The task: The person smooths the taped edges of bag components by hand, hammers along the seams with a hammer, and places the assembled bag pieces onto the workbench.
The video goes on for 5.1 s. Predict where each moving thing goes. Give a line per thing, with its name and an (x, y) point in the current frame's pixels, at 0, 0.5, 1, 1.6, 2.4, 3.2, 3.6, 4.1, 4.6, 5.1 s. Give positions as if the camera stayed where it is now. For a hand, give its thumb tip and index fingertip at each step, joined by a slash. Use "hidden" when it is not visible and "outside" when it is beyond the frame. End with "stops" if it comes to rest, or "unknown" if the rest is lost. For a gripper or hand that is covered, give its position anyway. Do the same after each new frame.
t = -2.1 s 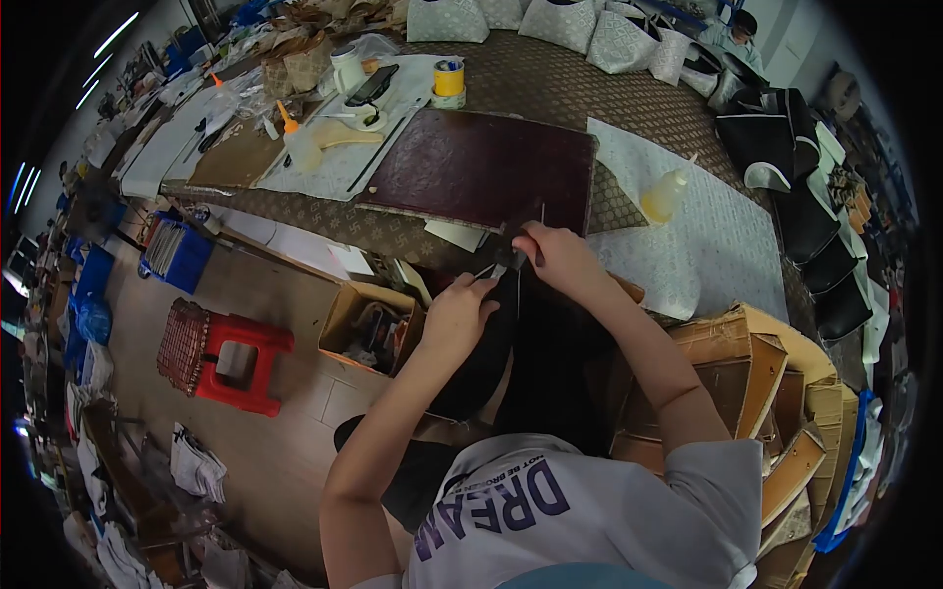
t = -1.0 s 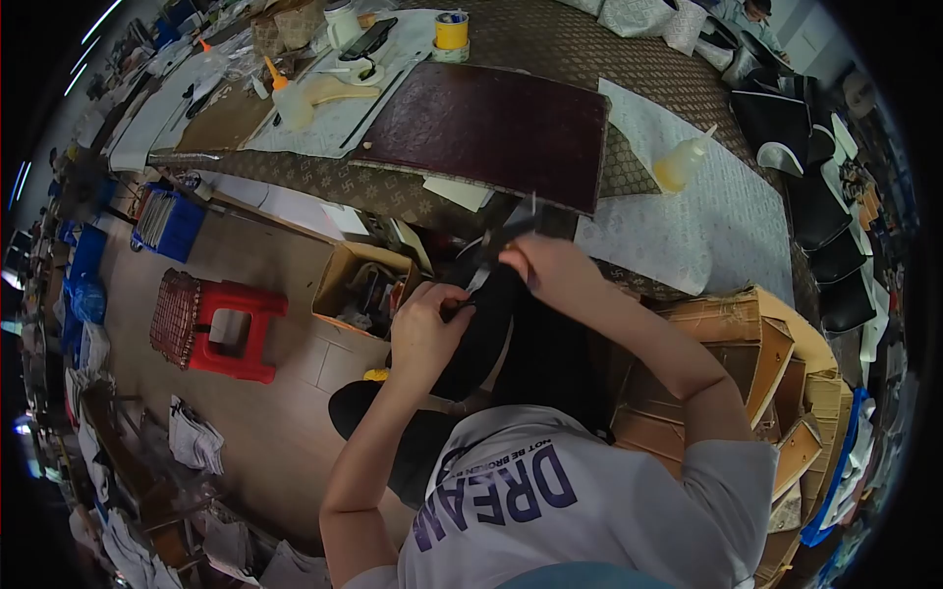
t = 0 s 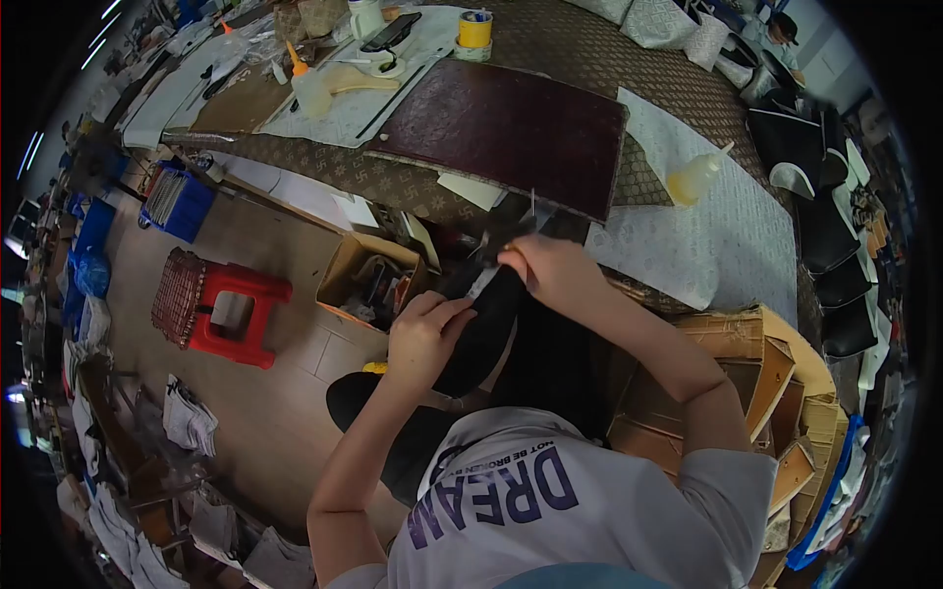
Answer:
wooden-handled hammer: (510, 243) (511, 250) (506, 250) (486, 270) (456, 344) (530, 219) (546, 205) (499, 279) (541, 205) (587, 164)
black bag piece with taped seams: (480, 327) (476, 323) (470, 326) (455, 337) (444, 331) (455, 329) (474, 309) (455, 326) (461, 306) (452, 313)
thin metal awl: (533, 216) (534, 214) (527, 219) (500, 242) hidden (548, 204) (571, 199) (520, 248) (561, 183) (514, 198)
left hand: (470, 317)/(468, 303) (459, 329)/(453, 316) (447, 343)/(438, 330) (428, 366)/(419, 349) (461, 396)/(361, 345) (383, 379)/(360, 343) (419, 335)/(452, 330) (426, 335)/(453, 325) (377, 322)/(400, 310) (465, 371)/(409, 351)
right hand: (510, 264)/(511, 247) (492, 269)/(502, 254) (493, 270)/(504, 257) (471, 294)/(475, 275) (433, 359)/(423, 339) (515, 231)/(528, 222) (540, 214)/(553, 208) (493, 286)/(499, 272) (526, 210)/(533, 189) (479, 248)/(477, 226)

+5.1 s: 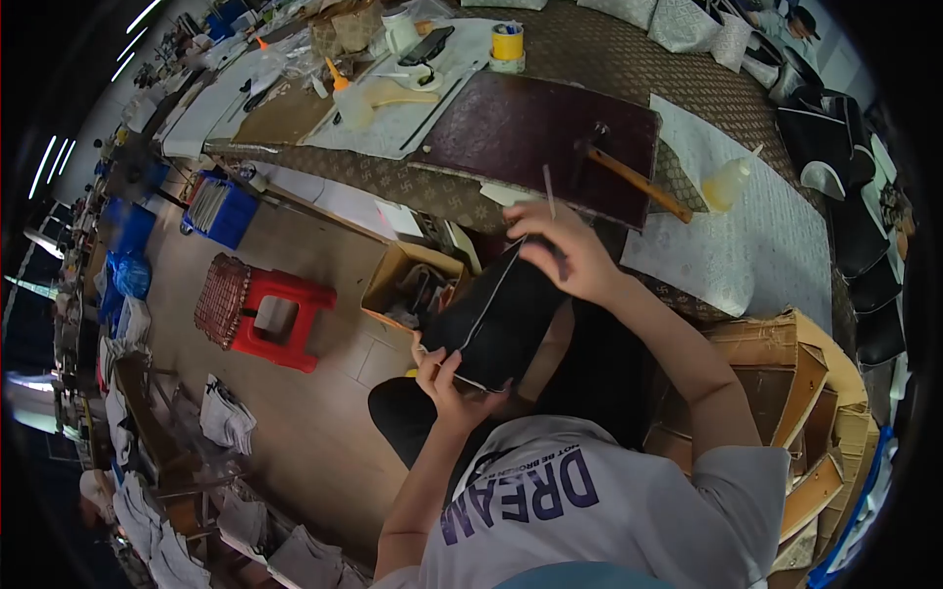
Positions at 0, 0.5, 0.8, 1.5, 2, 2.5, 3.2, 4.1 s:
wooden-handled hammer: (622, 171) (622, 171) (622, 171) (622, 171) (624, 175) (631, 173) (594, 207) (552, 272)
black bag piece with taped seams: (495, 317) (497, 336) (500, 334) (533, 306) (537, 315) (533, 316) (528, 316) (520, 335)
thin metal awl: (553, 206) (524, 268) (524, 267) (612, 189) (635, 144) (634, 146) (622, 201) (576, 249)
left hand: (507, 375)/(453, 352) (465, 387)/(468, 368) (471, 374)/(474, 359) (523, 317)/(520, 298) (553, 261)/(553, 245) (557, 257)/(563, 238) (542, 277)/(541, 259) (514, 315)/(510, 302)
right hand: (520, 254)/(519, 233) (501, 312)/(509, 297) (504, 308)/(505, 292) (589, 176)/(581, 168) (595, 163)/(607, 151) (601, 157)/(608, 144) (581, 224)/(591, 215) (551, 285)/(555, 269)

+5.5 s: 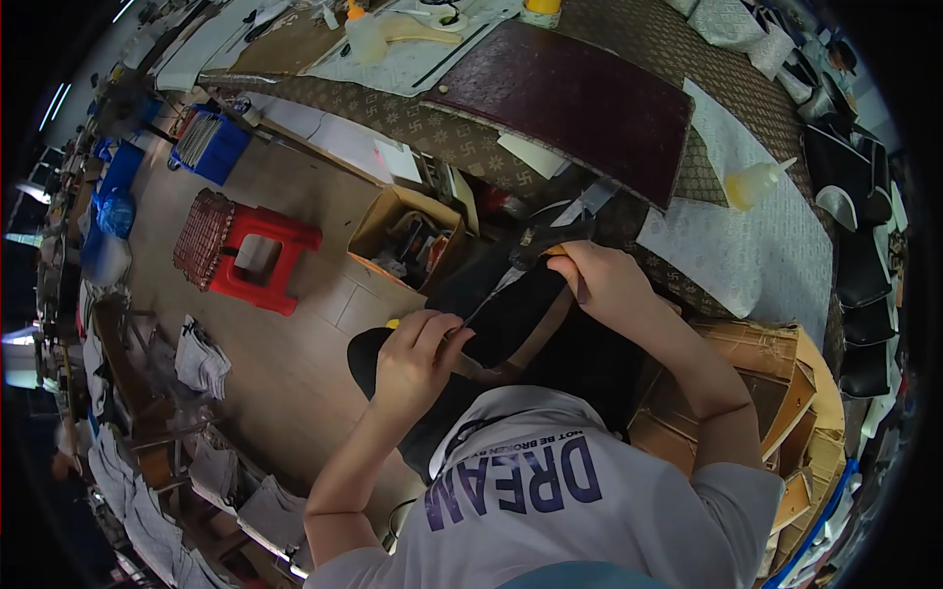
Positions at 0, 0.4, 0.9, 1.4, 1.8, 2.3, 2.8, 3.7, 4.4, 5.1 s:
wooden-handled hammer: (556, 241) (551, 242) (553, 235) (527, 266) (517, 256) (482, 318) (470, 300) (625, 168) (645, 186) (610, 231)
black bag piece with taped seams: (508, 306) (493, 311) (486, 303) (463, 315) (454, 319) (433, 322) (426, 333) (519, 285) (514, 284) (495, 288)
thin metal awl: (581, 280) (582, 277) (586, 256) (556, 237) (544, 246) (502, 294) (504, 315) (648, 197) (667, 231) (632, 262)
left hand: (464, 336)/(456, 323) (470, 341)/(470, 317) (487, 316)/(490, 295) (469, 338)/(464, 315) (467, 361)/(453, 321) (495, 365)/(398, 298) (495, 368)/(395, 298) (505, 365)/(426, 290) stops
right hand: (550, 268)/(558, 251) (547, 267)/(557, 254) (545, 256)/(551, 234) (527, 287)/(531, 271) (518, 284)/(523, 268) (482, 329)/(475, 308) (468, 313)/(450, 287) (623, 177)/(627, 173) (641, 205)/(637, 196) (601, 249)/(604, 227)

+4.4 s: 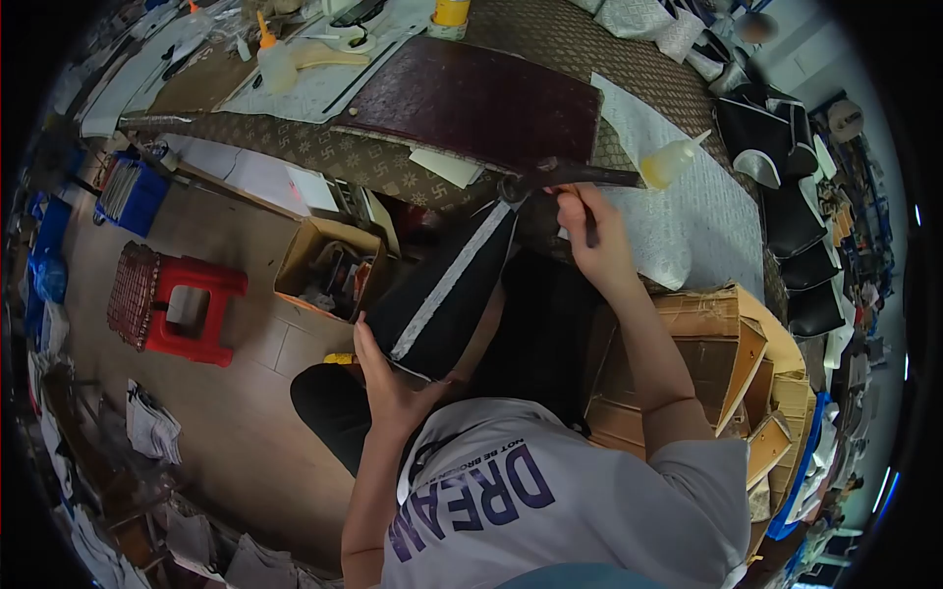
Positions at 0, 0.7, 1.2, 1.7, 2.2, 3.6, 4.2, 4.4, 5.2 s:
wooden-handled hammer: (560, 178) (531, 228) (571, 256) (548, 279) (551, 276) (526, 311) (533, 302) (517, 336) (535, 296)
black bag piece with taped seams: (442, 294) (434, 303) (460, 307) stops
thin metal awl: (588, 218) (557, 254) (548, 252) (584, 298) (576, 303) (558, 313) (564, 311) (556, 280) (568, 310)
left hand: (451, 377)/(358, 319) (451, 374)/(361, 318) (412, 329)/(392, 280) (505, 291)/(509, 269) (445, 269)/(484, 245) (436, 261)/(471, 266) (440, 282)/(471, 249) (432, 267)/(467, 267) (430, 283)/(466, 246)
right hand: (559, 197)/(553, 190) (524, 247)/(524, 226) (586, 227)/(543, 243) (575, 275)/(525, 281) (559, 292)/(529, 282) (518, 325)/(507, 294) (521, 317)/(513, 291) (507, 334)/(494, 303) (527, 313)/(516, 283)

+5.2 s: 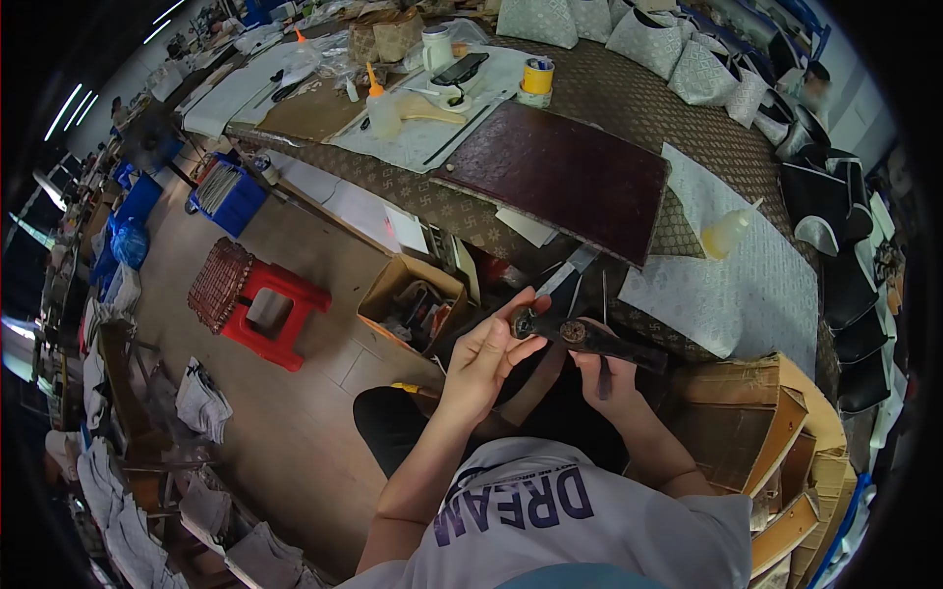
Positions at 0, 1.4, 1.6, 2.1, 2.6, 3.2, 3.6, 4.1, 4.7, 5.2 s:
wooden-handled hammer: (578, 339) (581, 324) (578, 326) (568, 328) (596, 321) (630, 333) (617, 340) (633, 217) (602, 190) (602, 190)
black bag piece with taped seams: (508, 321) (508, 321) (508, 321) (508, 321) (508, 321) (508, 321) (508, 321) (508, 321) (547, 365) (508, 351)
thin metal awl: (604, 353) (607, 349) (605, 353) (596, 350) (620, 337) (594, 320) (588, 324) (645, 231) (582, 213) (537, 238)
left hand: (496, 315)/(529, 292) (509, 327)/(504, 310) (506, 325)/(504, 307) (502, 318)/(501, 311) (490, 302)/(504, 299) (572, 259)/(577, 273) (602, 250)/(591, 246) (443, 400)/(381, 350) (480, 390)/(400, 331) (492, 400)/(419, 349)
right hand: (570, 352)/(565, 327) (572, 345)/(569, 328) (569, 349)/(570, 321) (559, 346)/(566, 319) (604, 313)/(574, 311) (643, 292)/(624, 304) (630, 296)/(603, 311) (628, 217)/(632, 207) (562, 198)/(555, 191) (455, 321)/(451, 303)

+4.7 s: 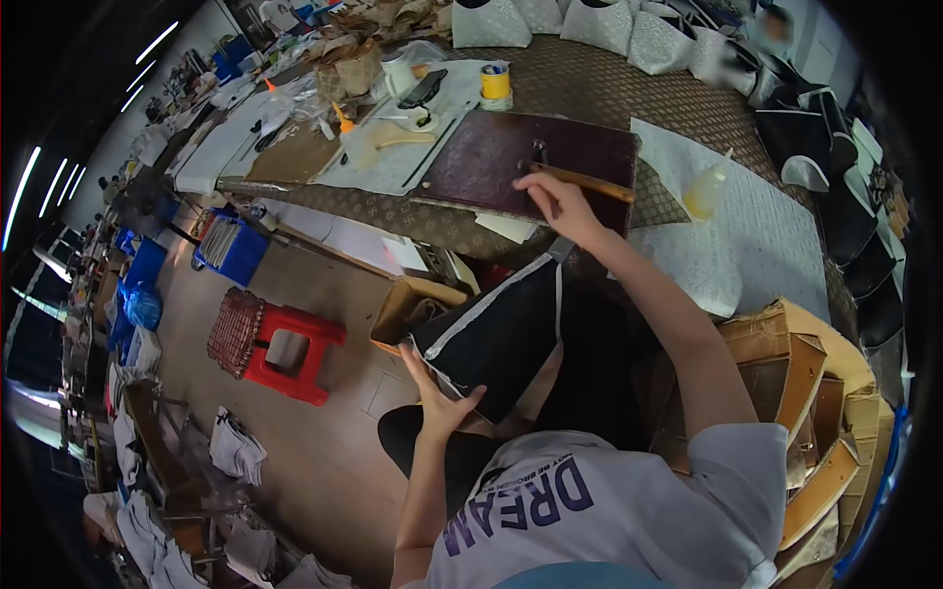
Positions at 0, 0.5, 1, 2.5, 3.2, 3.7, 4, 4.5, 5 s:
black bag piece with taped seams: (494, 339) (489, 344) (490, 341) (197, 461) (307, 166) outside outside outside (617, 3)
thin metal awl: (551, 202) (509, 234) (457, 274) (606, 164) (548, 162) (569, 197) (763, 219) (769, 264) (770, 263)
left hand: (484, 387)/(399, 343) (500, 397)/(423, 359) (505, 398)/(428, 358) (223, 442)/(192, 418) (378, 231)/(399, 229) (447, 81)/(474, 104) (519, 30)/(541, 53) (629, 4)/(639, 17) (564, 47)/(587, 56)
right hand: (529, 192)/(521, 187) (449, 326)/(443, 310) (427, 281)/(428, 266) (583, 192)/(583, 175) (543, 201)/(537, 188) (571, 226)/(563, 217) (750, 226)/(750, 207) (765, 278)/(765, 267) (764, 273)/(764, 264)

